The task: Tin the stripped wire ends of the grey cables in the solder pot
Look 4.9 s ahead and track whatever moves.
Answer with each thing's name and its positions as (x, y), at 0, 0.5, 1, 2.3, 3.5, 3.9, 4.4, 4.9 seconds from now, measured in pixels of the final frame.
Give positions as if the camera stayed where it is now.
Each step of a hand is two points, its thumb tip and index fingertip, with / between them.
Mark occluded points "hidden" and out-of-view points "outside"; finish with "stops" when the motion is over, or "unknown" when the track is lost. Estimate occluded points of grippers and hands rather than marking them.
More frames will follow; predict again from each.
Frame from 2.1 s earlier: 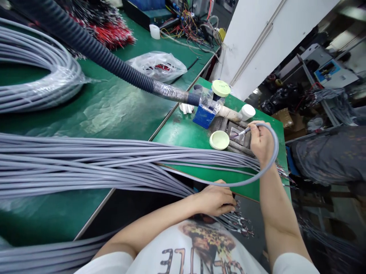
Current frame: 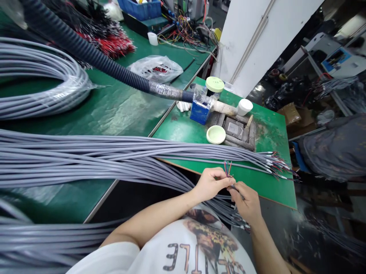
grey cable with stripped wire ends: (239, 192) (239, 193) (234, 198) (223, 186) (228, 194) (229, 192) (232, 188) (239, 176)
left hand: (234, 181)/(229, 187) (235, 180)/(234, 183) (227, 180)/(227, 189) (219, 163)/(217, 163) (225, 169)/(221, 170) (226, 170)/(222, 172) (229, 168)/(225, 170) (224, 167)/(225, 166)
right hand: (232, 190)/(229, 195) (231, 190)/(228, 193) (225, 197)/(223, 203) (218, 183)/(214, 191) (225, 169)/(225, 172) (226, 169)/(227, 171) (229, 162)/(231, 165) (221, 137)/(224, 140)

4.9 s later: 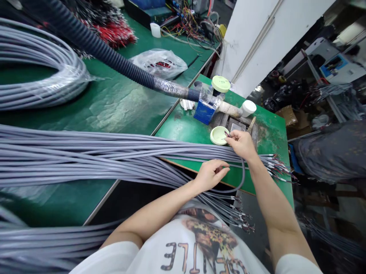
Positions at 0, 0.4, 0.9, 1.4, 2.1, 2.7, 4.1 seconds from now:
grey cable with stripped wire ends: (242, 179) (241, 176) (250, 174) (251, 173) (256, 175) hidden hidden
grey cable with stripped wire ends: hidden hidden hidden hidden hidden (246, 170) (244, 188)
right hand: (226, 139)/(228, 142) (221, 136)/(223, 139) (237, 131)/(239, 133) (243, 132)/(245, 134) (256, 139)/(256, 144) (257, 214)/(249, 212) (236, 192)/(233, 181)

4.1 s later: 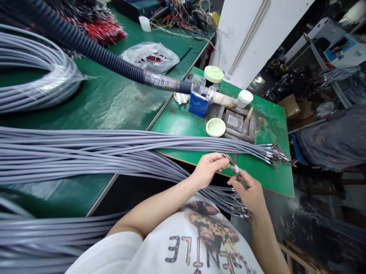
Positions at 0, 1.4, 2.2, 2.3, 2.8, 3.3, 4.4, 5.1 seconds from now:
grey cable with stripped wire ends: (240, 177) (239, 165) (248, 160) (248, 160) (246, 160) (250, 160) (248, 158) (247, 158)
right hand: (233, 180)/(230, 171) (217, 126)/(220, 131) (242, 120)/(243, 125) (242, 120)/(243, 125) (240, 122)/(241, 125) (242, 121)/(243, 126) (237, 119)/(240, 125) (240, 120)/(242, 125)

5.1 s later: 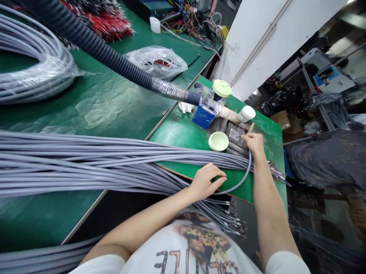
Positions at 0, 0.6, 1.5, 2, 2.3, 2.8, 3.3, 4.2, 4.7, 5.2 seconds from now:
grey cable with stripped wire ends: (246, 175) (240, 197) (234, 201) (230, 209) (231, 205) (231, 206) (248, 213) (246, 180) (261, 173) (251, 155)
left hand: (225, 179)/(226, 179) (229, 168)/(228, 165) (237, 184)/(236, 183) (239, 193)/(234, 194) (237, 187)/(230, 187) (231, 181)/(230, 183) (228, 180)/(231, 174) (234, 211)/(234, 207) stops
right hand: (242, 135)/(243, 140) (232, 169)/(232, 175) (238, 180)/(236, 175) (257, 161)/(250, 168) (234, 175)/(236, 176) (241, 174)/(236, 175) (239, 179)/(236, 171) (229, 138)/(226, 136) (249, 130)/(245, 129) (253, 127)/(251, 128)

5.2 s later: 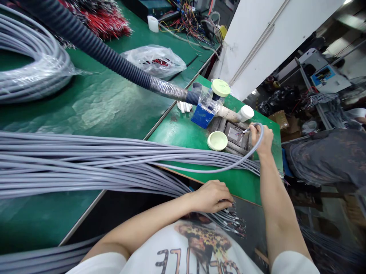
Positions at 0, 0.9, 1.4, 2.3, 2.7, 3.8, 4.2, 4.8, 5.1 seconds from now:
grey cable with stripped wire ends: (250, 154) (265, 207) (245, 214) (252, 235) hidden hidden hidden hidden hidden
grey cable with stripped wire ends: hidden hidden hidden hidden hidden (249, 180) (250, 208) (230, 218) (229, 216)
left hand: (233, 207)/(233, 205) (237, 207)/(246, 205) (246, 205)/(246, 199) (263, 203)/(249, 208) (242, 175)/(242, 169) (219, 184)/(224, 179) (228, 211)/(228, 199) (229, 190)/(222, 187) (230, 184)/(223, 183)
right hand: (251, 127)/(250, 127) (254, 177)/(255, 168) (245, 223)/(244, 222) (246, 229)/(251, 228) (264, 247)/(266, 235) (268, 179)/(261, 168) (252, 202)/(246, 200) (228, 207)/(221, 212) (226, 204)/(221, 211)

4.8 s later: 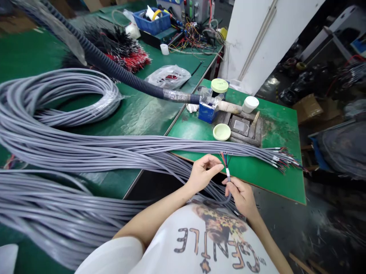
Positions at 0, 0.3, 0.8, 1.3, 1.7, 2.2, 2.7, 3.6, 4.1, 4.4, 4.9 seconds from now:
grey cable with stripped wire ends: (229, 190) (228, 189) (228, 188) (234, 179) (237, 173) (238, 159) (243, 156) (246, 149) (245, 154) (243, 156) (248, 154)
left hand: (224, 166)/(221, 165) (226, 162)/(222, 162) (228, 161)/(224, 162) (235, 169)/(231, 170) (226, 155)/(226, 155) (213, 152)/(216, 150) (214, 152)/(215, 150) (215, 154)/(216, 150) stops
right hand: (229, 183)/(224, 189) (227, 181)/(223, 187) (227, 176)/(221, 177) (236, 167)/(231, 165) (237, 150)/(236, 155) (226, 129)/(228, 133) (233, 125)/(236, 128) (244, 125)/(246, 125) (231, 124)/(234, 128) (226, 129)/(228, 131) (237, 122)/(240, 124)

